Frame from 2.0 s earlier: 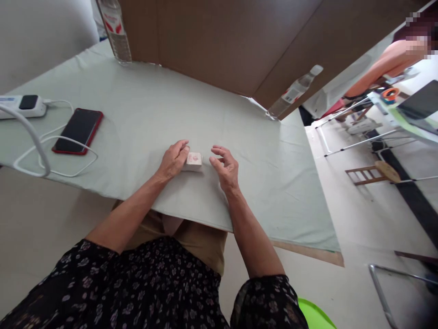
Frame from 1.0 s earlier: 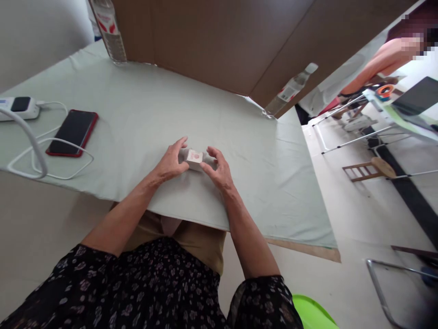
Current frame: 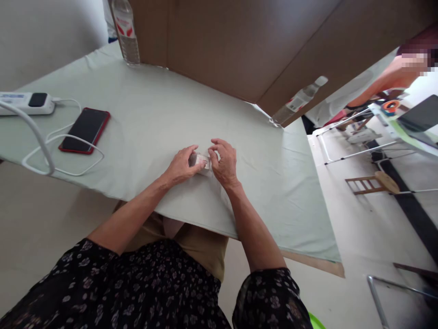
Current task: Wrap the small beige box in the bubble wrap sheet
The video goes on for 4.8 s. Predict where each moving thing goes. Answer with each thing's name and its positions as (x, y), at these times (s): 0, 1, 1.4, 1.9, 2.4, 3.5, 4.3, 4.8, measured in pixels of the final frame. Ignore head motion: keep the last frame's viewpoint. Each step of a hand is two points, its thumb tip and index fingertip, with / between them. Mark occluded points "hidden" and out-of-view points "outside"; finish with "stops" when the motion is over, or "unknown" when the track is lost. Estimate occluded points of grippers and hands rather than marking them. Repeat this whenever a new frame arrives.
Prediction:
small beige box: (201, 163) (205, 171) (205, 171) (205, 171) (205, 171) (246, 166) stops
white bubble wrap sheet: (202, 164) (208, 159) (207, 159) (210, 157) (206, 155) (201, 164) stops
left hand: (203, 165)/(198, 147) (200, 162)/(203, 153) (194, 156)/(195, 153) (183, 152)/(183, 155) (196, 159)/(194, 146) (196, 179)/(199, 153) (192, 178)/(194, 153) (191, 185)/(192, 165)
right hand: (209, 150)/(206, 152) (218, 145)/(220, 151) (221, 157)/(220, 161) (229, 155)/(228, 161) (220, 161)/(221, 156) (244, 170)/(254, 159) (212, 190)/(216, 177) (221, 188)/(218, 180)

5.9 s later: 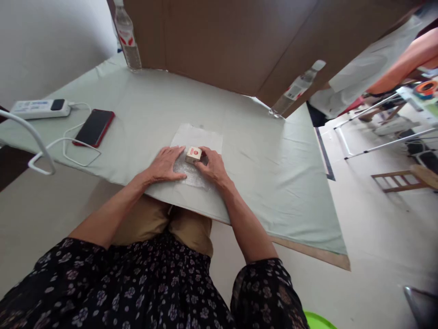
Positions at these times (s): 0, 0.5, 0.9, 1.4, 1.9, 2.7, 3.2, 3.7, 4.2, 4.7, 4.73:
white bubble wrap sheet: (196, 155) (196, 155) (196, 155) (196, 155) (199, 146) (199, 151) (200, 151) (198, 150) stops
left hand: (184, 176)/(186, 148) (183, 176)/(185, 149) (179, 178)/(182, 156) (181, 168)/(181, 170) (189, 157)/(188, 154) (195, 154)/(190, 157) (195, 154)/(191, 158) (184, 152)/(184, 153) (178, 153)/(170, 150) (179, 153)/(173, 155) (181, 153)/(175, 154)
right hand: (195, 163)/(196, 150) (196, 163)/(197, 148) (198, 164)/(199, 147) (198, 165)/(201, 146) (205, 154)/(209, 159) (205, 159)/(209, 162) (212, 158)/(212, 156) (193, 166)/(188, 160) stops

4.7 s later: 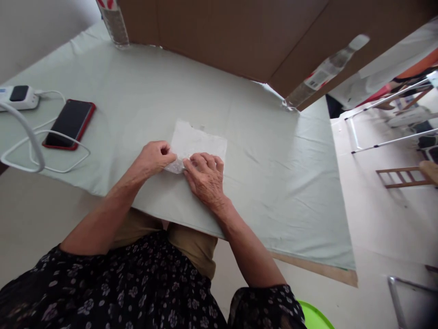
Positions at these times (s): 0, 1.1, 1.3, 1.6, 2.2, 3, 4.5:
small beige box: hidden (206, 169) (204, 169) hidden hidden hidden (196, 169)
white bubble wrap sheet: (197, 148) (209, 156) (210, 157) (208, 153) (204, 149) (204, 153) (199, 166)
left hand: (175, 157)/(168, 159) (197, 166)/(199, 165) (197, 167)/(200, 164) (197, 168)/(200, 166) (198, 167)/(202, 153) (197, 169)/(207, 163) (197, 168)/(200, 151)
right hand: (187, 169)/(183, 162) (219, 170)/(230, 163) (213, 167)/(227, 152) (207, 160)/(221, 143) (208, 171)/(201, 149) (205, 144)/(209, 146) (202, 156)/(206, 166)

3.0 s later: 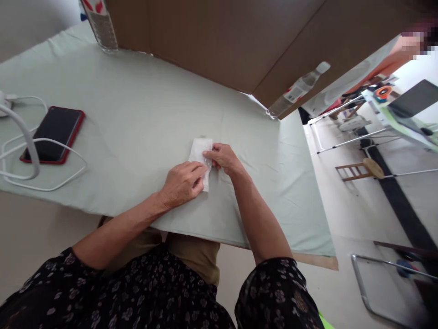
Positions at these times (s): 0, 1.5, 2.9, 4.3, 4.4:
white bubble wrap sheet: (201, 160) (198, 175) stops
left hand: (198, 178)/(207, 171) (199, 177)/(199, 159) (196, 165)/(195, 156) (193, 177)/(194, 148) (194, 175)/(193, 147)
right hand: (203, 152)/(207, 153) (204, 165)/(206, 174) (200, 165)/(197, 166) (195, 151)/(194, 144) (195, 150)/(194, 143)

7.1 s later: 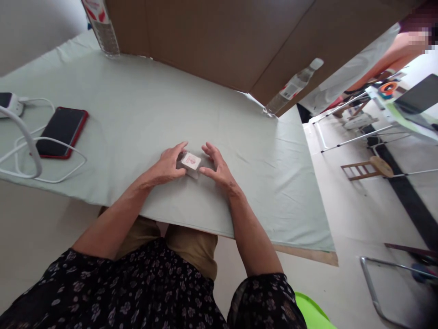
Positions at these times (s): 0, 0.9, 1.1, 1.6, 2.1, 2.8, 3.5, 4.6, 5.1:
small beige box: (190, 163) (188, 159) (189, 157) (193, 162) (194, 167) (195, 164) (195, 164) (195, 164) (240, 167)
white bubble wrap sheet: (190, 164) (189, 160) (189, 158) (193, 161) (197, 155) (191, 162) (199, 148) (192, 160) (192, 160)
left hand: (184, 171)/(188, 142) (186, 164)/(185, 140) (187, 164)/(185, 141) (193, 162)/(188, 142) (192, 158)/(190, 152) (186, 156)/(190, 143) (168, 146)/(167, 149) (175, 172)/(177, 163) (182, 181)/(182, 164)
right hand: (196, 171)/(204, 142) (195, 159)/(192, 156) (194, 155)/(191, 156) (201, 136)/(197, 139) (207, 121)/(203, 124) (195, 150)/(199, 157) (220, 143)/(218, 146) (200, 176)/(198, 166) (236, 170)/(243, 157)

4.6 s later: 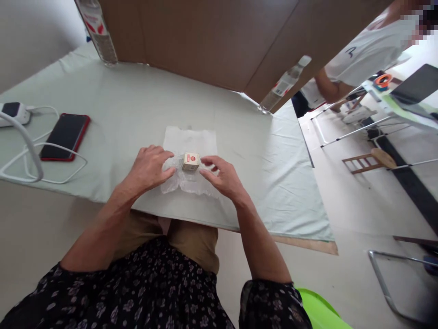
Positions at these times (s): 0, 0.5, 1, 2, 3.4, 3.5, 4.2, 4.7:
small beige box: (191, 162) (237, 163) (237, 162) (236, 163) (189, 160) stops
white bubble wrap sheet: (191, 160) (191, 160) (191, 160) (191, 160) (191, 160) (191, 160) (189, 144) (191, 143)
left hand: (174, 170)/(175, 161) (181, 178)/(180, 163) (178, 179)/(177, 154) (177, 176)/(179, 159) (176, 171)/(178, 155) (176, 170)/(178, 156) (189, 157)/(184, 159) (189, 154)/(183, 158)
right hand: (198, 172)/(196, 162) (233, 166)/(239, 153) (196, 181)/(199, 161) (232, 166)/(238, 155) (192, 182)/(192, 169) (190, 191)/(189, 182) (195, 155)/(195, 159) (194, 154)/(195, 158)

